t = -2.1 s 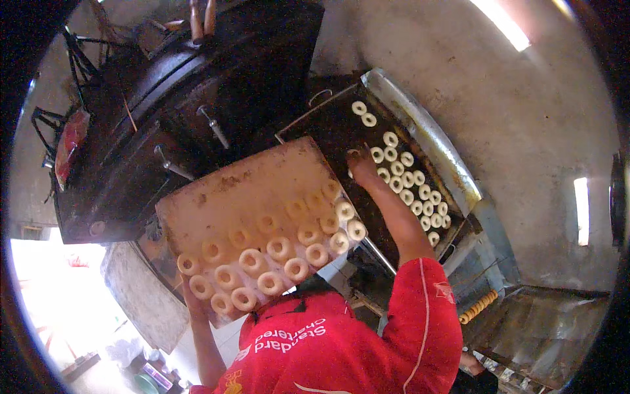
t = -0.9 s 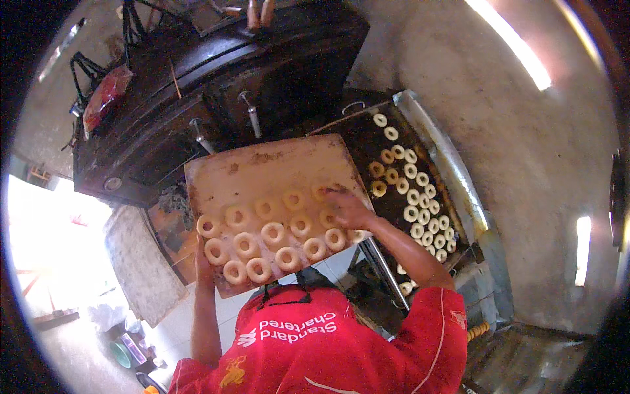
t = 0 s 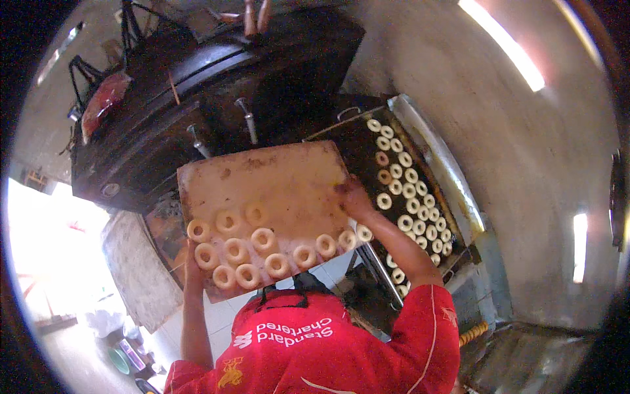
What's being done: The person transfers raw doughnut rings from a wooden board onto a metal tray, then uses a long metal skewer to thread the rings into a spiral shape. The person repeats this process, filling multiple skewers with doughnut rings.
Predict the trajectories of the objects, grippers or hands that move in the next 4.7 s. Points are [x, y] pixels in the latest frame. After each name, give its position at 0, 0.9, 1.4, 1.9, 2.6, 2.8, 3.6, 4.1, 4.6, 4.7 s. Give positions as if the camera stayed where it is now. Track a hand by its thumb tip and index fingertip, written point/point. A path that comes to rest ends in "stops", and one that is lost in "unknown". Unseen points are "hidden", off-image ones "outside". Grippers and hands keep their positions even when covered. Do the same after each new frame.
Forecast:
floured wooden board: [271, 214] [267, 215] [278, 212] [283, 206] [259, 218] [266, 213] [275, 210] [257, 212] [278, 213] [266, 219]
raw doughnut ring: [348, 239] [348, 239] [348, 239] [348, 239] [348, 239] [332, 234] hidden hidden hidden hidden
raw doughnut ring: [277, 265] [277, 265] [277, 265] [277, 265] [277, 265] [277, 265] [284, 253] [330, 219] hidden hidden
pair of raw doughnut rings: [235, 277] [235, 277] [235, 277] [235, 277] [235, 277] [235, 277] [235, 277] [235, 277] [251, 251] [285, 223]
left hand: [191, 238]/[205, 233] [187, 240]/[198, 233] [204, 234]/[214, 231] [215, 228]/[231, 226] [173, 239]/[188, 231] [180, 231]/[194, 224] [193, 228]/[206, 220] [178, 232]/[189, 227] [202, 227]/[216, 227] [193, 239]/[203, 236]
right hand: [340, 201]/[335, 187] [350, 191]/[352, 184] [311, 209]/[308, 196] [241, 246]/[229, 225] [342, 199]/[335, 191] [331, 246]/[317, 240] [296, 250]/[285, 242] [342, 221]/[335, 210] [269, 247]/[256, 236] [293, 222]/[285, 209]

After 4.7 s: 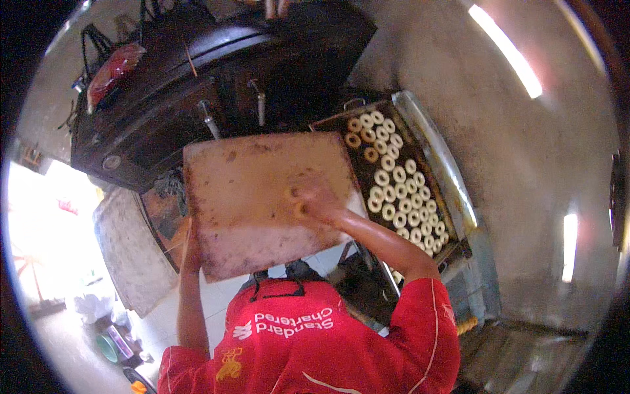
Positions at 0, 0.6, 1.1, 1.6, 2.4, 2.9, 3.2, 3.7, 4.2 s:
floured wooden board: [271, 202] [164, 299] [125, 245] hidden hidden hidden hidden hidden hidden
left hand: [195, 218]/[204, 217] [157, 363]/[157, 351] [137, 291]/[140, 285] [219, 247]/[224, 251] [265, 308]/[263, 307] [272, 289]/[269, 293] [287, 286]/[282, 291] [330, 322]/[327, 320] [344, 324]/[338, 320]
right hand: [299, 207]/[291, 193] [269, 235]/[263, 226] [244, 266]/[244, 259] [275, 332]/[279, 328] [269, 386]/[272, 383] [309, 378]/[310, 373] [322, 381]/[326, 376] outside outside

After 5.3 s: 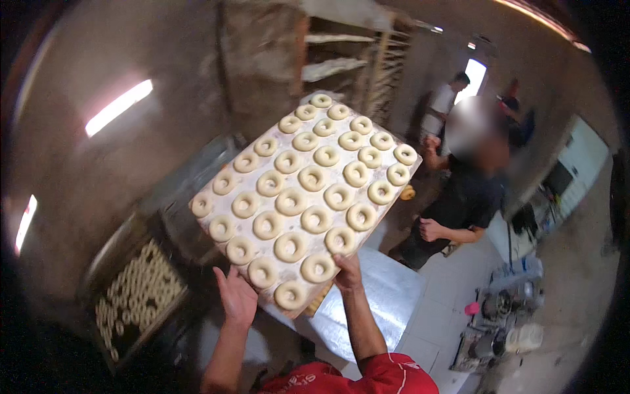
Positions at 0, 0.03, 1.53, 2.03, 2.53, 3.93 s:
floured wooden board: [305, 197] [280, 214] [127, 388] outside outside outside
left hand: [213, 266]/[244, 249] [204, 280]/[233, 261] outside outside outside outside
right hand: [337, 254]/[338, 230] [324, 267]/[324, 244] [127, 336]/[123, 339] [128, 341]/[123, 342] [138, 364]/[131, 363] [134, 344]/[128, 349]

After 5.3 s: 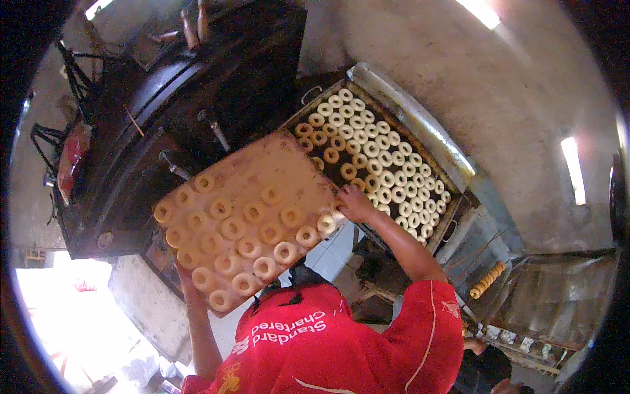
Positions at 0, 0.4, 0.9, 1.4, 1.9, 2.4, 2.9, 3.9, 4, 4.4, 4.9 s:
floured wooden board: [246, 222] hidden hidden hidden hidden [237, 230] [196, 327] [160, 319] [156, 320] [160, 316] [160, 316]
long thin turning stick: hidden hidden hidden hidden hidden hidden hidden [204, 276] [204, 276] [206, 259] [225, 271]
right hand: [342, 205]/[341, 196] [340, 170]/[342, 160] [367, 199]/[369, 196] [363, 199]/[363, 197] [359, 192]/[361, 188] [329, 211]/[333, 203] [256, 268]/[255, 263] [214, 294]/[219, 293] [206, 313]/[211, 312] [203, 265]/[207, 261] [215, 265]/[216, 257]

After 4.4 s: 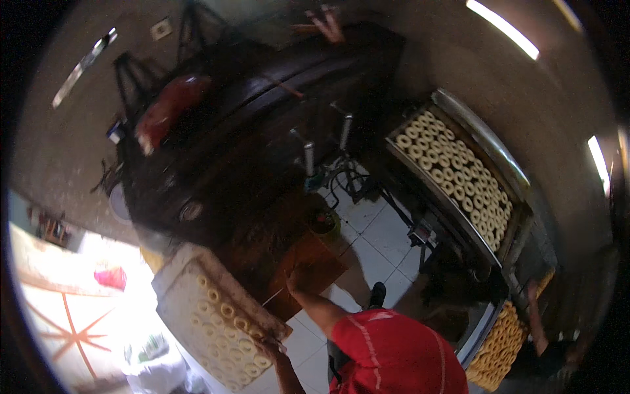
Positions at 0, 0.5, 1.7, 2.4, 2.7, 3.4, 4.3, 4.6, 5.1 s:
long thin turning stick: [294, 261] [328, 269] [505, 260] [517, 261] [518, 259] [504, 260] [513, 228] [506, 239] [511, 249]
thin turning stick: [273, 296] [265, 301] [439, 203] [464, 245] [460, 244] [477, 234] [476, 203] [473, 215] [473, 208]
left hand: [258, 335]/[253, 332] [271, 315]/[268, 309] [451, 201]/[452, 197] [478, 240]/[478, 239] [471, 240]/[469, 239] [490, 227]/[486, 225] [491, 200]/[488, 198] [485, 209]/[482, 207] [489, 207]/[487, 205]
right hand: [288, 269]/[293, 265] [315, 264]/[317, 256] [503, 289]/[503, 280] [519, 287]/[517, 283] [523, 286]/[520, 280] [499, 288]/[500, 280] [510, 251]/[512, 243] [503, 267]/[505, 259] [507, 275]/[509, 266]

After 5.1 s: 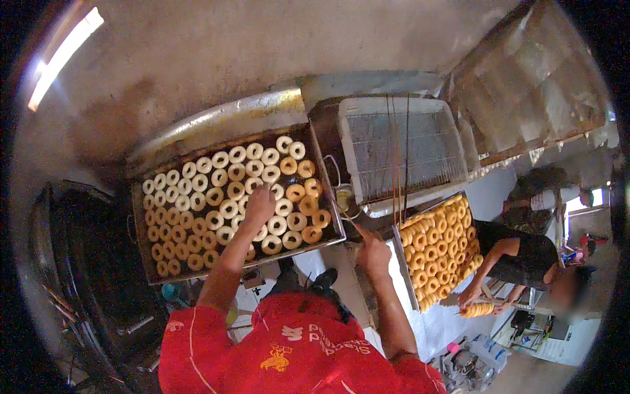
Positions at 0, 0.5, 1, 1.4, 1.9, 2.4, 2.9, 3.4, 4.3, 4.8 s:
long thin turning stick: [340, 214] [320, 181] [309, 188] [325, 221] [351, 236] [358, 207] [308, 174] [284, 173] [293, 205] [260, 177]
thin turning stick: [271, 184] [271, 143] [259, 168] [256, 203] [275, 219] [274, 186] [266, 156] [241, 165] [234, 192] [210, 174]
left hand: [273, 190]/[270, 186] [273, 150]/[271, 151] [257, 176]/[255, 171] [260, 207]/[256, 200] [279, 229]/[274, 223] [268, 197]/[266, 189] [267, 165]/[264, 161] [239, 169]/[237, 164] [237, 199]/[234, 197] [216, 177]/[213, 178]
right hand: [362, 243]/[357, 228] [341, 215]/[337, 202] [336, 218]/[332, 206] [349, 239]/[344, 227] [374, 252]/[368, 242] [365, 234]/[360, 217] [334, 207]/[330, 190] [311, 202]/[305, 188] [326, 223]/[316, 209] [291, 189]/[282, 179]

